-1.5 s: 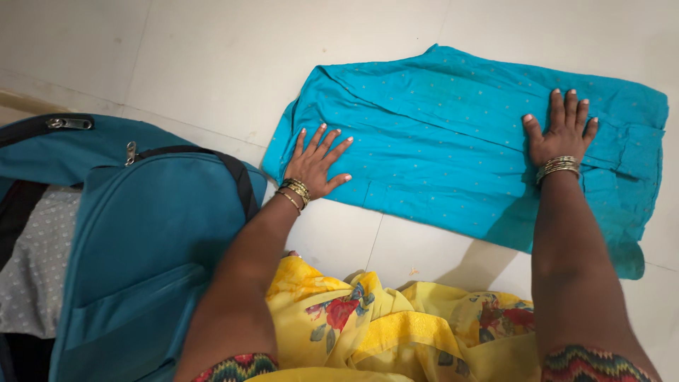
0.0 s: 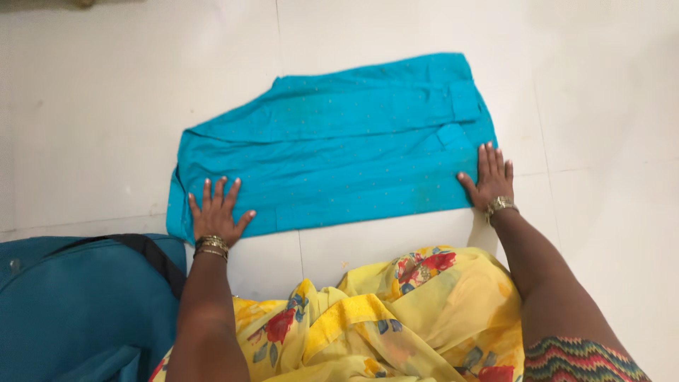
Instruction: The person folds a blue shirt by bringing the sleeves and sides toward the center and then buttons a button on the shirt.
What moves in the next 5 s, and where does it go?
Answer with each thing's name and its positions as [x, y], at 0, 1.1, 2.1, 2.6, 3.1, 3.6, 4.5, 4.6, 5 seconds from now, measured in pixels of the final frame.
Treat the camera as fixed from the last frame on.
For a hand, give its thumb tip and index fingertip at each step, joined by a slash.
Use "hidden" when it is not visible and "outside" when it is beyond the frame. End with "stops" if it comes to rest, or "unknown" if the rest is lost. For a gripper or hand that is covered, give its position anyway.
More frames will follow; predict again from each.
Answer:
turquoise blue shirt: [339, 154] [352, 169] [347, 168] [350, 164] [350, 158] [346, 154] [331, 153] stops
left hand: [255, 211]/[238, 179] [259, 225]/[242, 192] [236, 133]/[229, 124] [252, 127]/[246, 117] [236, 146]/[234, 145] [299, 156]/[277, 128] [300, 159]/[290, 140] [296, 155]/[289, 144] [293, 153]/[288, 156]
right hand: [460, 175]/[485, 145] [471, 227]/[473, 202] [454, 108]/[459, 88] [432, 106]/[433, 89] [469, 139]/[462, 128] [301, 168]/[296, 142] [452, 128]/[455, 110] [451, 120]/[452, 109] [470, 139]/[465, 138]

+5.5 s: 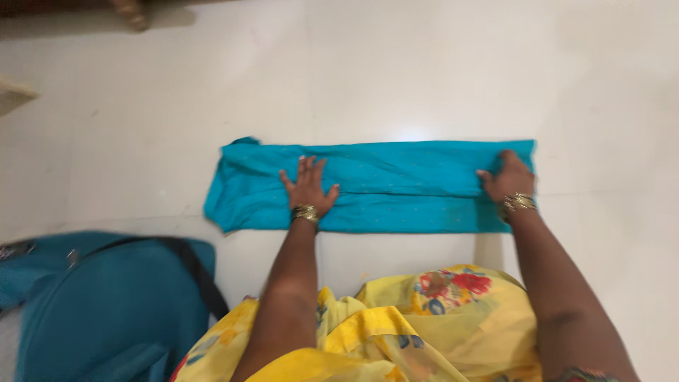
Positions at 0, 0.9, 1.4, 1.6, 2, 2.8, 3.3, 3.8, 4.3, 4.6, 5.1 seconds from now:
turquoise blue shirt: [377, 187] [375, 192] [367, 188] [370, 186] [368, 186] [373, 174] [368, 189] [376, 224] [370, 207] [369, 197] [369, 186]
left hand: [336, 187]/[322, 161] [285, 179]/[251, 156] [275, 183]/[240, 158] [278, 189]/[246, 167] [350, 188]/[326, 160] [344, 180]/[321, 149] [316, 197]/[298, 172] [236, 236]/[237, 234] [303, 239]/[293, 227] [316, 256]/[306, 227] [332, 260]/[323, 224]
right hand: [480, 173]/[504, 156] [392, 198]/[394, 166] [388, 195]/[389, 162] [390, 194]/[390, 160] [386, 191]/[387, 158] [445, 142]/[473, 114] [438, 168]/[458, 137] [410, 252]/[410, 221] [398, 272]/[382, 237] [401, 248]/[389, 226] [376, 260]/[370, 218]

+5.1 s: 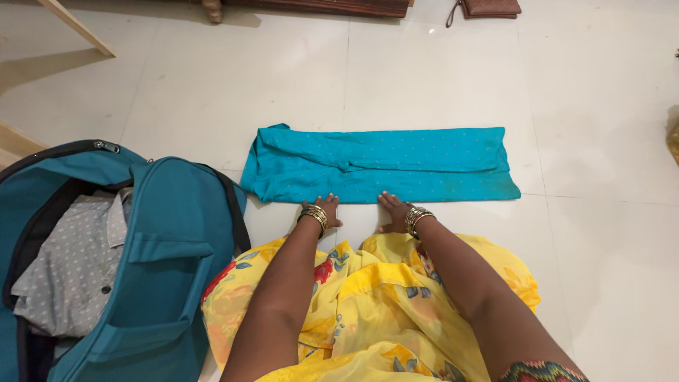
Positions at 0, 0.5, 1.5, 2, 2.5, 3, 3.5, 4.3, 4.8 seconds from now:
left hand: [342, 226]/[338, 197] [344, 224]/[340, 192] [270, 186]/[263, 193] [264, 185]/[261, 193] [315, 179]/[297, 159] [327, 192]/[308, 166] [331, 188]/[313, 169] [349, 194]/[347, 161] [324, 176]/[317, 167]
right hand: [380, 230]/[379, 196] [406, 213]/[424, 182] [402, 209]/[403, 187] [401, 207]/[400, 187] [384, 215]/[390, 185] [445, 202]/[468, 183] [394, 207]/[399, 190] [383, 213]/[382, 186] [391, 191]/[398, 164]

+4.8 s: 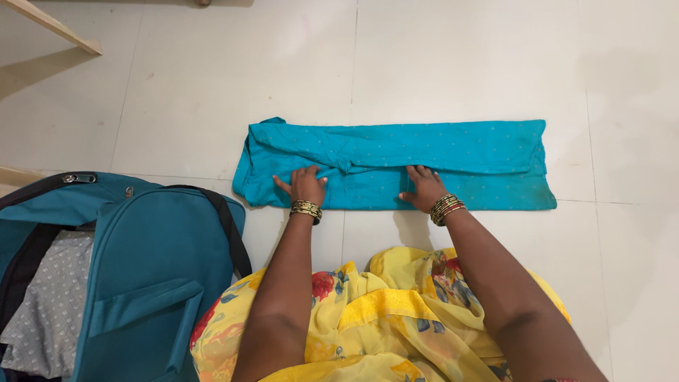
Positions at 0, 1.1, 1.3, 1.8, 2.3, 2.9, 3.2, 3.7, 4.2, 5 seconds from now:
left hand: [325, 181]/[317, 171] [317, 183]/[316, 177] [324, 178]/[317, 171] [333, 195]/[325, 180] [333, 194]/[325, 179] [332, 194]/[323, 179] [331, 193]/[322, 179] [332, 194]/[323, 179] [333, 196]/[325, 181] [321, 196]/[311, 182]
right hand: [401, 196]/[409, 163] [423, 162]/[425, 154] [407, 184]/[408, 156] [479, 165]/[486, 156] [497, 166]/[502, 147] [504, 165]/[522, 148] [502, 168]/[525, 154] [548, 156]/[557, 152] [444, 183]/[440, 170] [434, 200]/[437, 164]

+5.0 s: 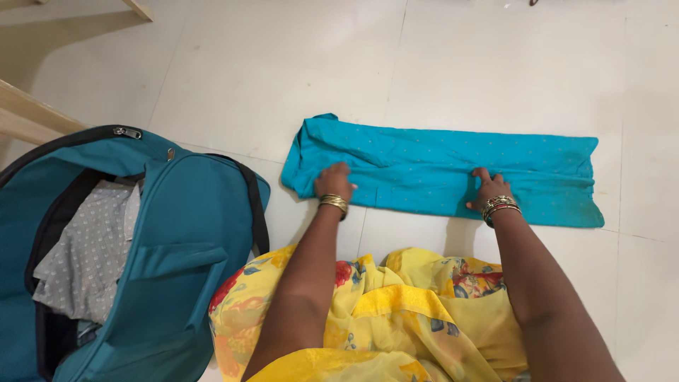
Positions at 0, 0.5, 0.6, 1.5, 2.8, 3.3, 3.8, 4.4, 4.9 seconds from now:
turquoise blue shirt: [437, 173] [447, 182] [449, 185] [428, 173] [430, 173] [435, 176] [412, 173] [424, 180] [429, 180]
left hand: [354, 187]/[346, 172] [316, 196]/[305, 192] [314, 199]/[303, 196] [302, 135]/[299, 141] [355, 164]/[330, 137] [355, 189]/[339, 163] [357, 188]/[340, 161] [360, 191]/[344, 163] [361, 192]/[345, 165]
right hand: [466, 208]/[475, 172] [469, 212]/[476, 179] [469, 211]/[474, 182] [422, 218]/[428, 179] [419, 220]/[425, 180] [408, 218]/[418, 181] [384, 193]/[392, 168] [479, 159]/[504, 140] [514, 150]/[546, 141]

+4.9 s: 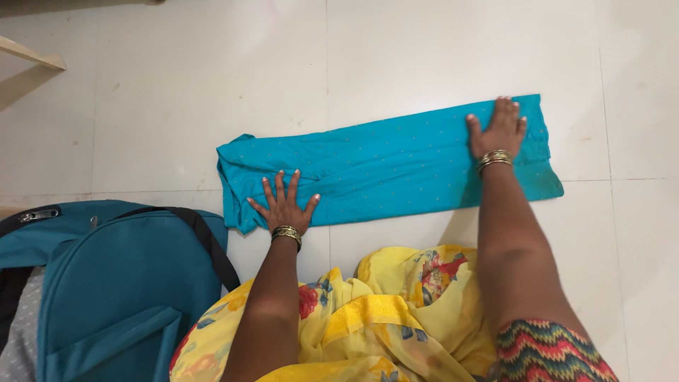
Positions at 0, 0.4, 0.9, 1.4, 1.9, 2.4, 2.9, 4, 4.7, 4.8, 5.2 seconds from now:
turquoise blue shirt: [387, 168] [390, 167] [389, 169] [390, 170] [380, 167] [376, 163] [379, 163] [426, 184] [430, 186] [428, 180] [418, 174]
left hand: [319, 197]/[296, 172] [321, 196]/[298, 170] [321, 195]/[298, 170] [322, 196]/[300, 170] [321, 193]/[299, 168] [320, 190]/[297, 165] [320, 188]/[297, 162] [278, 226]/[269, 221] [302, 228]/[287, 211] [301, 224]/[287, 209] [290, 214]/[284, 211]
right hand: [470, 116]/[504, 97] [495, 117]/[536, 97] [492, 124]/[539, 93] [491, 125]/[537, 98] [461, 116]/[490, 87] [376, 181]/[386, 144] [467, 149]/[497, 119] [414, 187]/[427, 156] [407, 244]/[408, 202] [409, 240]/[406, 199] [417, 234]/[408, 193]

